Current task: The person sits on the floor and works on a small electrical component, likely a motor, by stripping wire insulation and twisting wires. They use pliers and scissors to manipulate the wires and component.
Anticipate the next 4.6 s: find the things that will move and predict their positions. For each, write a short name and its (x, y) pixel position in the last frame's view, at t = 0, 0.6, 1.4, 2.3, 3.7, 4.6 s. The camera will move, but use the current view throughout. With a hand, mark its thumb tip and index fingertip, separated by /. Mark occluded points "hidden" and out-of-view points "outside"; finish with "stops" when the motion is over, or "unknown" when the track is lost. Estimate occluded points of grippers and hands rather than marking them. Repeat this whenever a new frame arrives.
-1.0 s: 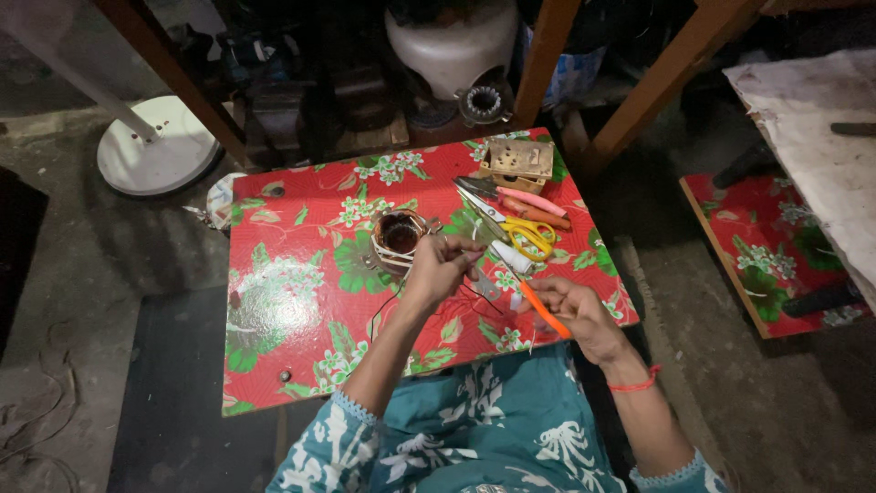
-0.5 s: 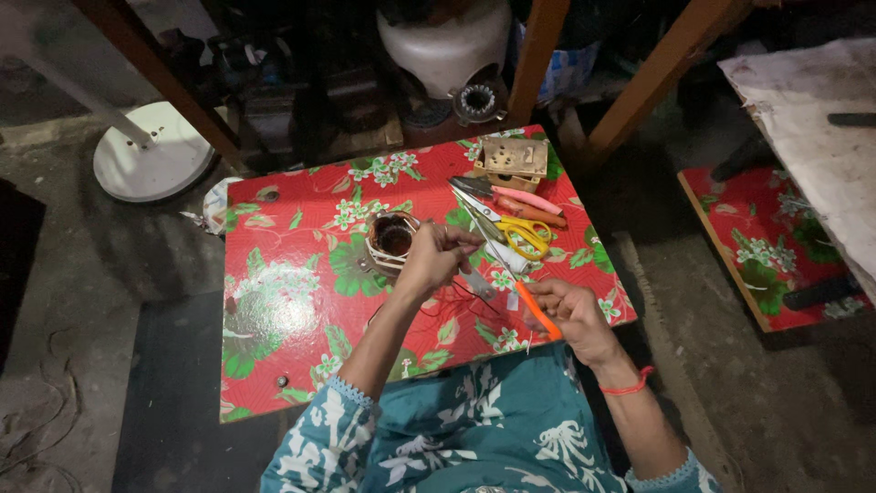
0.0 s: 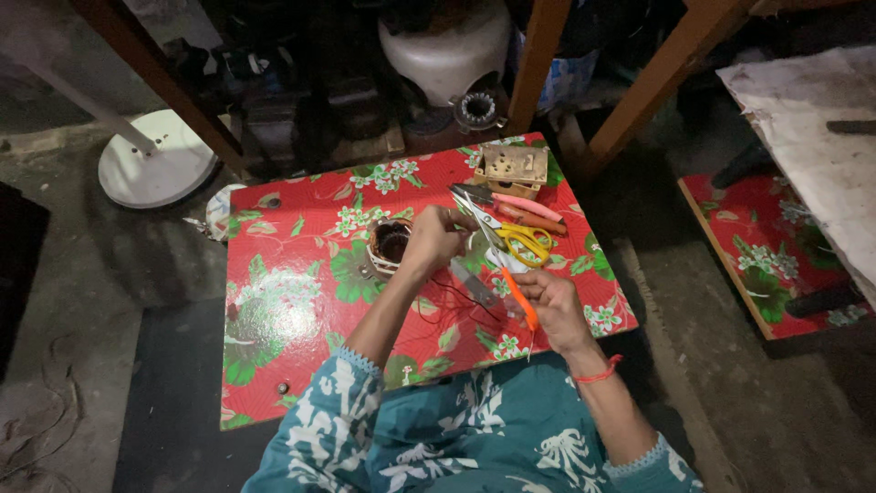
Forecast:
orange-handled scissors: (512, 283) (498, 288) (482, 310) stops
thin wire strand: (468, 230) (476, 275) (477, 307) (477, 312) (465, 327) (477, 300)
left hand: (466, 234)/(474, 226) (471, 274)/(477, 273) (475, 306)/(481, 305) (472, 313)/(478, 313) (466, 328)/(473, 331) (456, 321)/(472, 311)
right hand: (518, 302)/(513, 278) (511, 315)/(514, 291) (486, 312)/(480, 287) (487, 316)/(479, 294) (492, 333)/(476, 319) (485, 294)/(493, 309)

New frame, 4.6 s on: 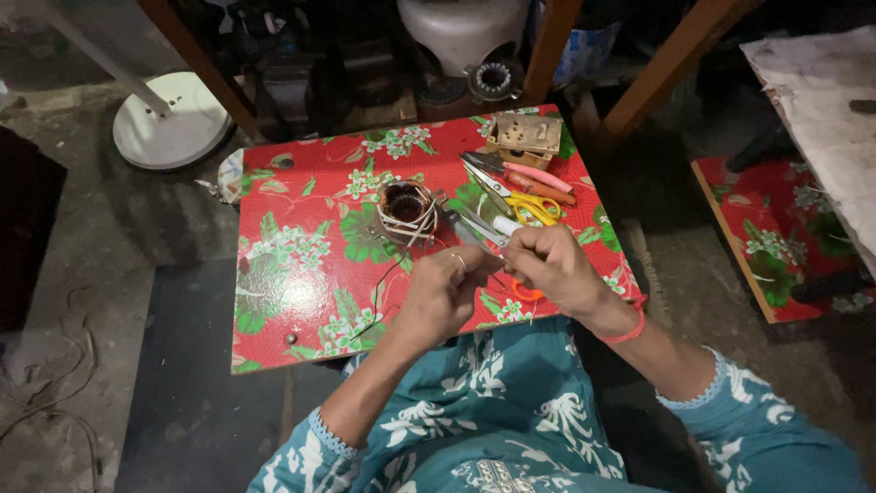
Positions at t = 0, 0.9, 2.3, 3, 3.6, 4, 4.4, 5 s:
thin wire strand: (498, 257) (493, 257) (484, 266) (492, 256) (488, 277) (489, 263) (482, 269) (470, 271)
left hand: (476, 276)/(493, 267) (461, 285)/(487, 265) (474, 270)/(483, 271) (454, 274)/(474, 261) (470, 287)/(477, 288) (454, 281)/(465, 272) (470, 272)/(476, 279) (457, 282)/(457, 294)
right hand: (506, 252)/(512, 268) (503, 253)/(508, 266) (503, 274)/(496, 257) (512, 245)/(515, 259) (493, 269)/(509, 270) (508, 250)/(516, 254) (487, 259)/(492, 252) (491, 231)/(497, 225)

